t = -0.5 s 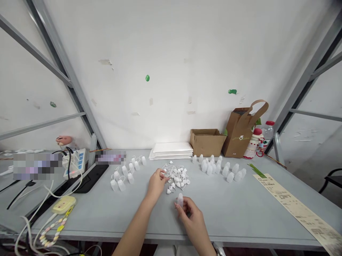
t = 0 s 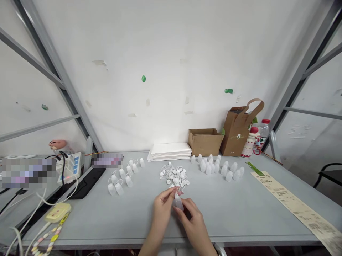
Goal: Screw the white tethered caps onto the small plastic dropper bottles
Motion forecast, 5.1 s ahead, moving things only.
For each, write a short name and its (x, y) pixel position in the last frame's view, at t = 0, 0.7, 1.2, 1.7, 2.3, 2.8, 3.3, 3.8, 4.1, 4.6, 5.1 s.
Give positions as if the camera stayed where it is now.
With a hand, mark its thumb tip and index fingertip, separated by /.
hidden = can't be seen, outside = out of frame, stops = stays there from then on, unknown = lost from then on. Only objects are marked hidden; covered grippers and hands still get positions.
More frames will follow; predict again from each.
left hand: (176, 189)/(179, 188) (177, 196)/(180, 191) (177, 196)/(181, 190) (178, 198)/(181, 189) (174, 196)/(181, 191) (174, 199)/(181, 196) (176, 200)/(179, 193) (176, 198)/(180, 195) (175, 201)/(182, 195) (178, 199)/(182, 195) (174, 199)/(180, 194)
right hand: (177, 207)/(173, 202) (178, 207)/(175, 210) (177, 208)/(177, 211) (177, 206)/(175, 205) (177, 208)/(178, 210) (178, 209)/(178, 212) (180, 212)/(178, 216) (182, 208)/(179, 215) (182, 208)/(180, 213) (177, 208)/(177, 209) (179, 210)/(179, 213)

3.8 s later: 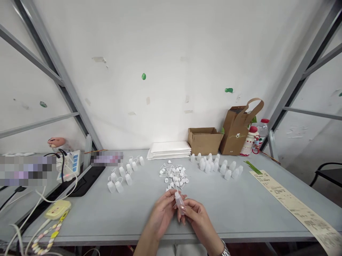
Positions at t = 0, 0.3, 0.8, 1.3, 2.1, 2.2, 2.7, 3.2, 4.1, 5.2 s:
left hand: (176, 195)/(179, 193) (175, 198)/(181, 192) (177, 197)/(182, 192) (173, 196)/(180, 192) (178, 200)/(182, 194) (177, 201)/(182, 191) (178, 196)/(179, 188) (181, 197)/(184, 188) (176, 197)/(182, 191) (165, 190)/(165, 183)
right hand: (181, 205)/(179, 212) (181, 205)/(179, 210) (176, 205)/(177, 206) (178, 207)/(178, 210) (180, 207)/(180, 213) (180, 205)/(180, 209) (177, 205)/(174, 198) (176, 206)/(179, 206) (175, 208)/(178, 207) (178, 202)/(180, 200)

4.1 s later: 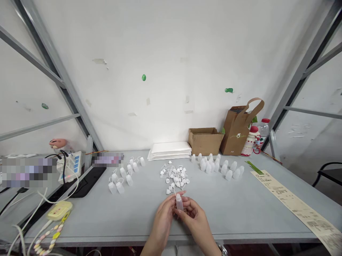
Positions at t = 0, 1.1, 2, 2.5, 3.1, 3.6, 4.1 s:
left hand: (176, 197)/(183, 192) (166, 191)/(166, 184) (177, 193)/(176, 188) (176, 194)/(177, 193) (173, 195)/(175, 194) (176, 196)/(174, 198) (174, 193)/(174, 194)
right hand: (176, 209)/(179, 208) (179, 203)/(180, 201) (176, 209)/(176, 206) (178, 208)/(179, 207) (179, 207)/(176, 206) (180, 206)/(177, 208) (180, 205)/(177, 202)

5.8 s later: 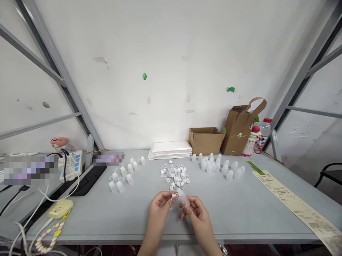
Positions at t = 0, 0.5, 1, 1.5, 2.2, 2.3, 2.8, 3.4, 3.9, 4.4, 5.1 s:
small translucent dropper bottle: (184, 198) (178, 203) (178, 203) (179, 201) (181, 200) (179, 199) (181, 200) (183, 199) (184, 197) (178, 204) (177, 204)
white tethered cap: (177, 191) (172, 193) (173, 193) (174, 194) (175, 193) (175, 193) (175, 194) (178, 192) (178, 191) (169, 198) (169, 198)
left hand: (175, 195)/(173, 196) (170, 192)/(171, 192) (173, 192)/(174, 193) (174, 192)/(174, 193) (175, 192)/(174, 193) (174, 191)/(174, 191) (174, 192)/(173, 194) (176, 202)/(177, 196) (171, 198)/(172, 198) (166, 193)/(167, 187) (165, 192)/(166, 186)
right hand: (183, 203)/(182, 201) (177, 209)/(177, 208) (178, 207)/(178, 208) (180, 204)/(178, 206) (186, 197)/(180, 210) (184, 199)/(179, 198) (181, 204)/(180, 202) (188, 198)/(181, 210) (187, 198)/(184, 205) (179, 206)/(179, 212) (179, 207)/(179, 213)

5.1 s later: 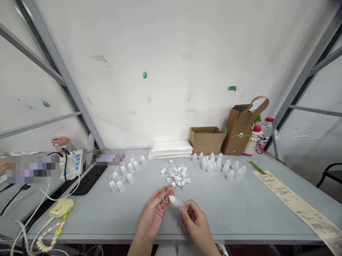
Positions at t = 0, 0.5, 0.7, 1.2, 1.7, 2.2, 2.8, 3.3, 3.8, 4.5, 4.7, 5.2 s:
small translucent dropper bottle: (178, 204) (178, 205) (178, 204) (180, 201) (121, 199) (111, 195) (114, 194) stops
white tethered cap: (169, 198) (169, 198) (171, 198) (175, 195) (122, 196) (112, 191) stops
small translucent dropper bottle: (209, 168) (209, 168) (209, 168) (209, 168) (209, 168) (209, 168) (209, 168) (209, 168) (209, 171) (197, 199) (196, 199) (186, 200)
left hand: (165, 192)/(167, 186) (167, 190)/(169, 188) (170, 191)/(171, 189) (180, 201)/(179, 192) (128, 198)/(124, 195) (115, 194)/(113, 193) (129, 188)/(125, 184) (164, 193)/(164, 192) (162, 192)/(163, 192) (162, 180)/(163, 174) (163, 180)/(167, 177) (159, 182)/(161, 180)
right hand: (180, 207)/(180, 213) (179, 207)/(180, 214) (180, 206)/(180, 214) (184, 203)/(180, 211) (184, 203)/(177, 203) (183, 203)/(177, 205) (182, 204)/(175, 206) (214, 167)/(214, 164) (211, 166)/(211, 168) (196, 194)/(196, 196) (194, 196)/(194, 196) (183, 201)/(182, 197)

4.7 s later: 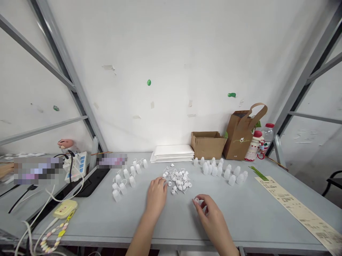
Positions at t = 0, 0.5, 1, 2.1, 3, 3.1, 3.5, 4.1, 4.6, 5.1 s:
small translucent dropper bottle: (197, 203) (187, 204) (188, 204) (189, 202) (188, 208) (189, 209) (186, 204) (187, 205) stops
white tethered cap: hidden (161, 186) (162, 182) (163, 176) (187, 202) (189, 205) (182, 197) stops
left hand: (165, 184)/(168, 181) (161, 185)/(163, 184) (161, 185)/(165, 183) (165, 179)/(165, 180) (191, 205)/(193, 199) (192, 207)/(194, 201) (183, 199)/(184, 190) (185, 198)/(188, 195) (184, 197)/(188, 190) (186, 196)/(190, 195)
right hand: (195, 200)/(195, 201) (184, 205)/(183, 201) (185, 206)/(184, 202) (187, 205)/(185, 199) (184, 210)/(183, 212) (186, 208)/(182, 207) (184, 208)/(184, 210) (184, 208)/(187, 215) stops

